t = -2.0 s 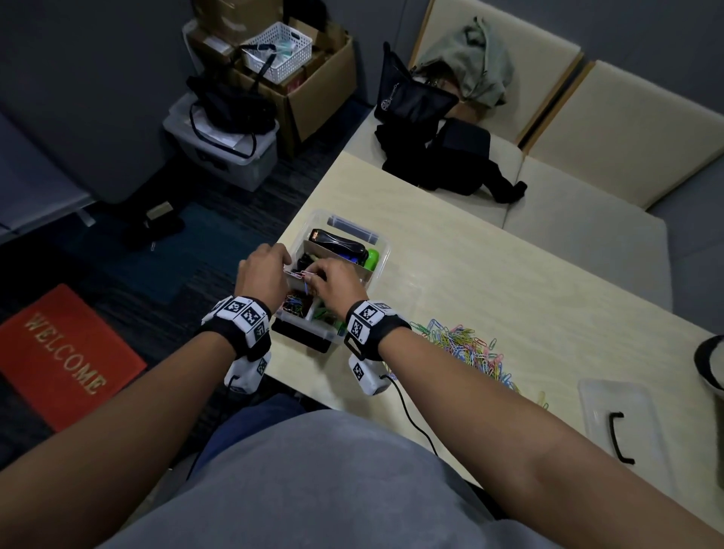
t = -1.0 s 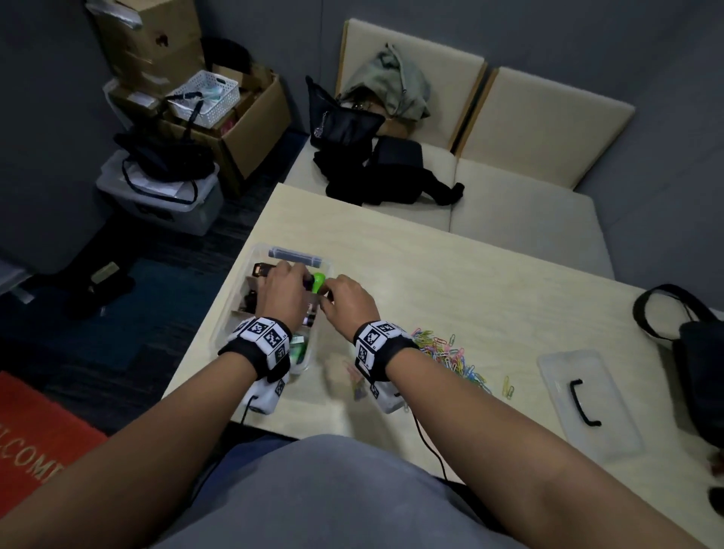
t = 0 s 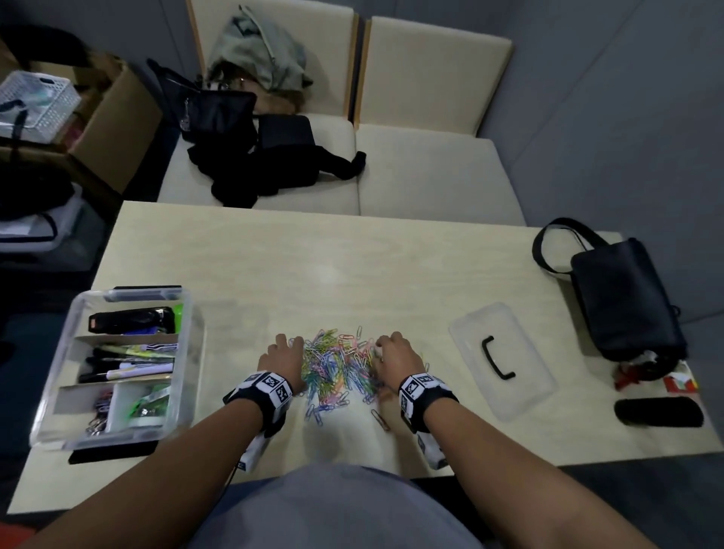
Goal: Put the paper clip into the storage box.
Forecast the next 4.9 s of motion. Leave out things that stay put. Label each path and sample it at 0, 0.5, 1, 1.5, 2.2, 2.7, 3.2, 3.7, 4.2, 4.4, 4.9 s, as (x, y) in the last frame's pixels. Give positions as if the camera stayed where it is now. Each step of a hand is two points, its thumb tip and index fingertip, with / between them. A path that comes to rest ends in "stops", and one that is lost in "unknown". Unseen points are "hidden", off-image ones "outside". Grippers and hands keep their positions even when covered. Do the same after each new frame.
pile of colorful paper clips: (337, 368) (348, 363) (348, 362) (309, 374) stops
small bunch of paper clips: hidden hidden hidden hidden (303, 343) (210, 354) (74, 387) hidden hidden hidden hidden
small bunch of paper clips: hidden hidden hidden (377, 349) (339, 338) (242, 328) (131, 356) (79, 374) (56, 385) (60, 397) hidden
left hand: (305, 384)/(295, 345) (325, 367)/(323, 340) (323, 351)/(325, 346) (317, 350)/(319, 347) (305, 340)/(303, 339) (209, 337)/(204, 339) (70, 381)/(64, 383) (92, 404)/(87, 403) (32, 387)/(39, 377) (32, 391)/(41, 379) (25, 392)/(41, 380)
right hand: (378, 356)/(380, 345) (364, 363)/(384, 347) (378, 361)/(373, 356) (378, 351)/(376, 347) (347, 337)/(345, 331) (246, 330)/(245, 323) (141, 358)/(135, 350) (96, 375)/(89, 367) (66, 387)/(61, 377) (65, 398)/(64, 392) (86, 408)/(94, 414)

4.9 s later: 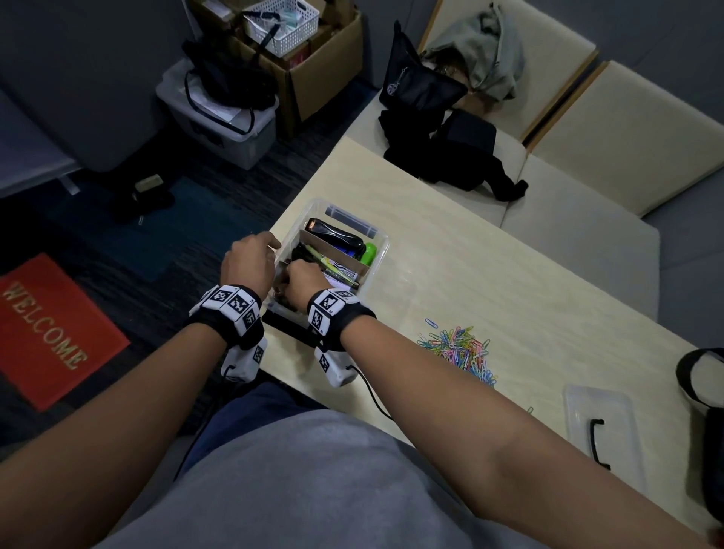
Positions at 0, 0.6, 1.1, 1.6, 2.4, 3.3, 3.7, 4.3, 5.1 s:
pile of colorful paper clips: (459, 351) (459, 351) (459, 351) (459, 351) (477, 359) (473, 367) (461, 354) stops
small bunch of paper clips: hidden hidden hidden hidden hidden (448, 337) (458, 329) (434, 297) (302, 245)
small bunch of paper clips: hidden hidden hidden hidden hidden (490, 358) (496, 350) (449, 309) (330, 257)
left hand: (266, 252)/(276, 249) (309, 261)/(324, 238) (410, 326)/(418, 307) (392, 372)/(403, 341) (440, 370)/(448, 338) (453, 341)/(448, 336) (463, 336)/(454, 334) (442, 301)/(436, 300) (314, 249)/(314, 251)
right hand: (288, 285)/(288, 292) (346, 282)/(336, 283) (449, 338)/(446, 324) (470, 368)/(486, 352) (461, 373)/(472, 355) (491, 358)/(487, 355) (497, 351)/(492, 346) (449, 309)/(443, 305) (329, 263)/(325, 257)

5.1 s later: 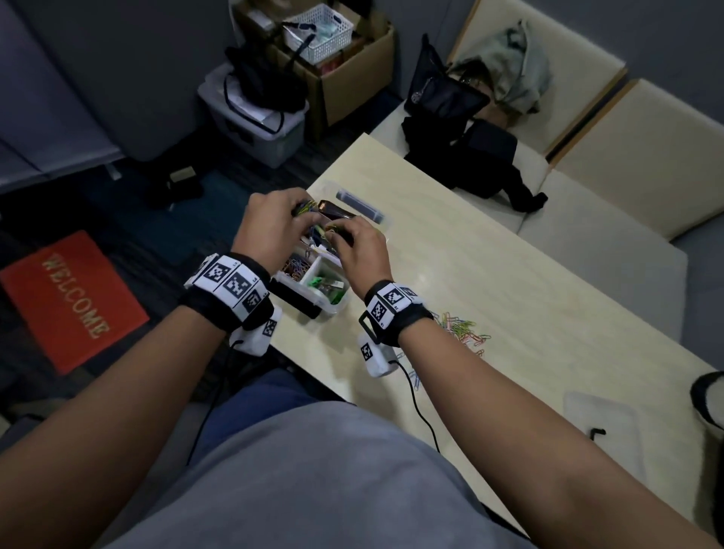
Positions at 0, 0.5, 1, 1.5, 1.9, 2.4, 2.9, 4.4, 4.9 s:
pile of colorful paper clips: (458, 333) (458, 333) (458, 333) (458, 333) (458, 333) (458, 333) (458, 333) (479, 362) (478, 359)
small bunch of paper clips: (333, 228) (331, 230) (326, 228) (292, 239) hidden hidden hidden hidden hidden
left hand: (316, 213)/(316, 216) (291, 257)/(301, 255) (292, 249)/(302, 252) (286, 225)/(284, 222) (286, 224)/(282, 226) (284, 227)/(282, 223) (378, 245)/(386, 231) (435, 381)/(464, 346) (454, 353)/(456, 347)
right hand: (331, 233)/(328, 228) (333, 229)/(328, 226) (329, 228)/(326, 224) (299, 254)/(294, 255) (287, 269)/(288, 263) (310, 253)/(294, 247) (406, 261)/(403, 252) (470, 391)/(496, 359) (485, 384)/(480, 374)

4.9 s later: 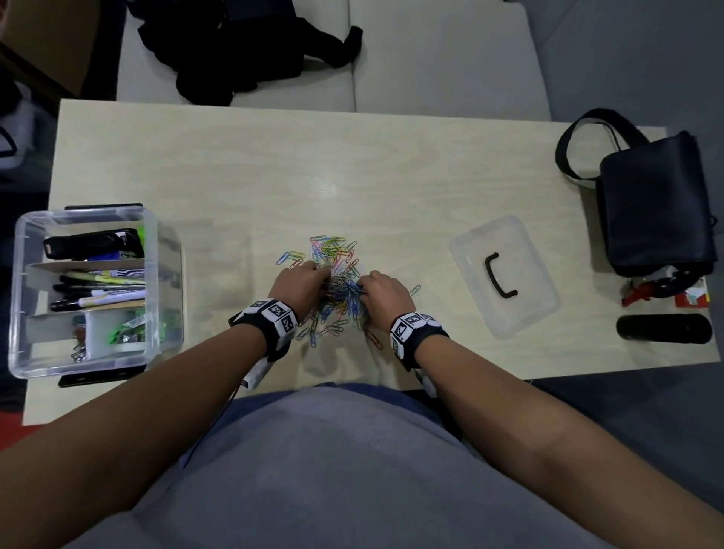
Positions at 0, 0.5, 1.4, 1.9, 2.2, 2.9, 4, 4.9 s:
pile of colorful paper clips: (337, 289) (310, 288) stops
small bunch of paper clips: hidden (317, 273) (235, 261) (92, 290) (19, 330) hidden hidden hidden
small bunch of paper clips: hidden (366, 278) (274, 259) (135, 272) (58, 289) (18, 304) hidden hidden
left hand: (324, 290)/(324, 280) (318, 279)/(317, 274) (241, 264)/(240, 262) (98, 293)/(101, 288) (30, 331)/(32, 326) (19, 352)/(41, 346) (0, 334)/(6, 340) (99, 283)/(96, 252)
right hand: (370, 294)/(363, 287) (370, 283)/(366, 273) (278, 259)/(273, 248) (136, 273)/(125, 262) (65, 298)/(53, 286) (29, 309)/(16, 296) (71, 345)/(72, 351) (158, 284)/(172, 286)

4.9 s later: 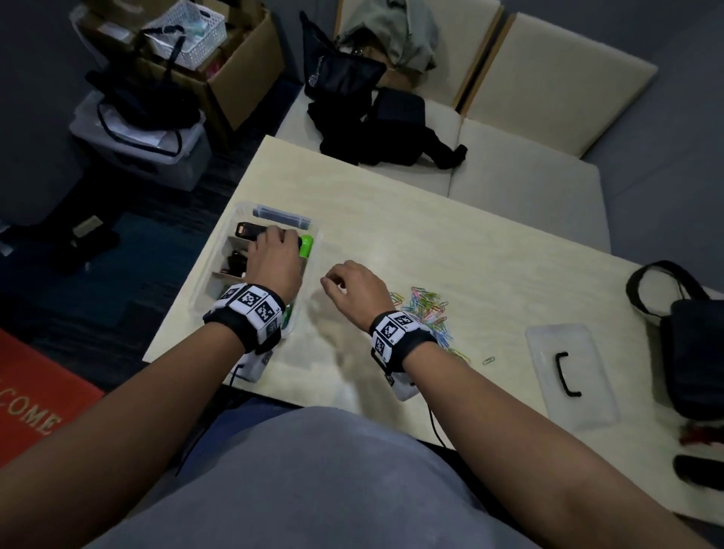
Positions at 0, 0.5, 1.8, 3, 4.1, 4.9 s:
pile of colorful paper clips: (428, 315) (428, 315) (439, 343) (426, 336) stops
small bunch of paper clips: hidden hidden hidden (463, 320) (321, 259) (233, 271)
left hand: (284, 263)/(288, 242) (386, 318)/(396, 289) (410, 342)/(421, 311) (423, 306)/(420, 309) (303, 266)/(297, 268) (221, 284)/(228, 283)
right hand: (326, 278)/(328, 285) (430, 326)/(431, 321) (448, 375)/(465, 355) (472, 325)/(468, 321) (325, 258)/(324, 255) (241, 269)/(240, 264)

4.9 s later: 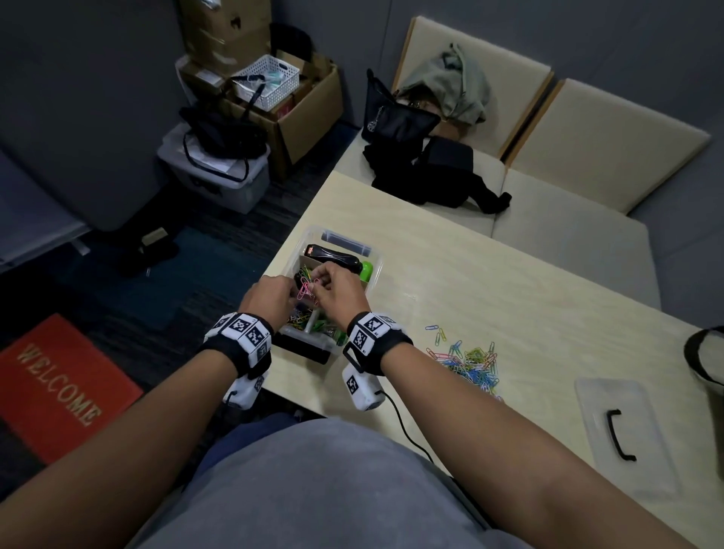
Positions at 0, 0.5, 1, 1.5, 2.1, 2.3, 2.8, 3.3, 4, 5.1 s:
pile of colorful paper clips: (471, 366) (471, 366) (471, 366) (471, 366) (471, 366) (471, 366) (478, 373) (489, 378) (483, 380) (471, 377)
small bunch of paper clips: (305, 286) (290, 302) (290, 314) hidden hidden hidden hidden hidden hidden hidden
left hand: (292, 297)/(297, 297) (272, 288)/(275, 274) (271, 290)/(276, 276) (343, 285)/(349, 265) (427, 341)/(430, 319) (428, 348)/(429, 331) (454, 362)/(445, 341) (462, 396)/(461, 355) (458, 363)/(459, 362) (459, 348)/(458, 349)
right hand: (312, 285)/(312, 280) (302, 298)/(298, 297) (304, 304)/(300, 302) (391, 290)/(384, 279) (487, 358)/(482, 348) (495, 367)/(491, 358) (488, 371)/(487, 348) (486, 395)/(500, 368) (500, 384)/(494, 377) (501, 373)/(495, 371)

